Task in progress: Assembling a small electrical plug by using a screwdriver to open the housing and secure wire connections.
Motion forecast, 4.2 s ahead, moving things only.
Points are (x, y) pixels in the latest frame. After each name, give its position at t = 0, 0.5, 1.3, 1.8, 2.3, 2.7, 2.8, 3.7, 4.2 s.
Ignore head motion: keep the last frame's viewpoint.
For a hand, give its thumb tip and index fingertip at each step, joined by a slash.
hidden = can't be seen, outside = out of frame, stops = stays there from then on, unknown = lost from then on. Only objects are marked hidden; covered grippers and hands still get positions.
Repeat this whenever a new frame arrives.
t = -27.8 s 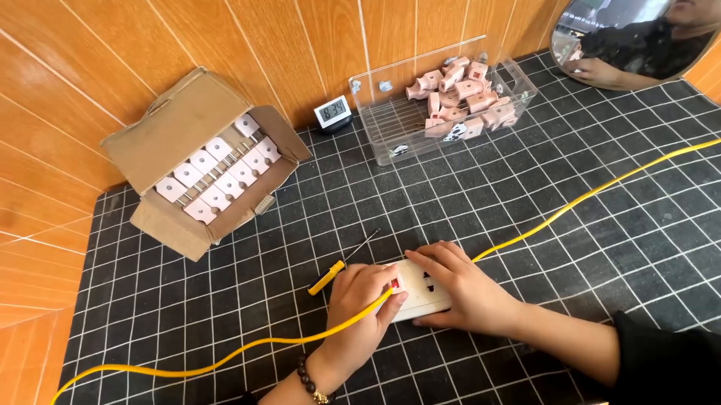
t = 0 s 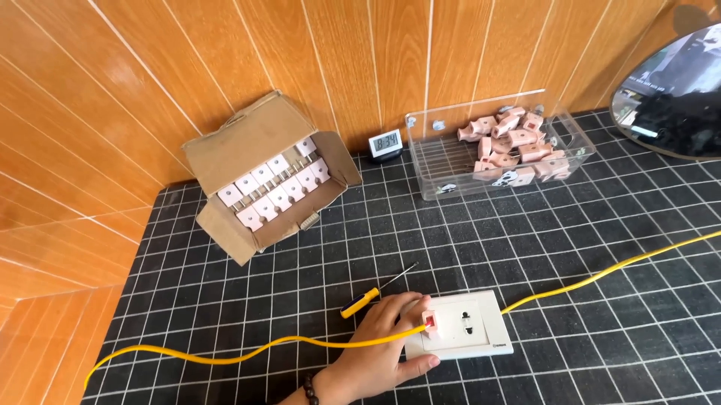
pink plug with yellow cable: (430, 323) (430, 323) (430, 323) (430, 323) (430, 323) (430, 323) (433, 321) (471, 319) (465, 319)
left hand: (436, 359)/(430, 302) (436, 359)/(430, 300) (436, 362)/(426, 296) (437, 361)/(425, 292) (437, 361)/(428, 297) (439, 353)/(432, 308) (443, 337)/(439, 303) (482, 332)/(476, 302) (438, 359)/(426, 293)

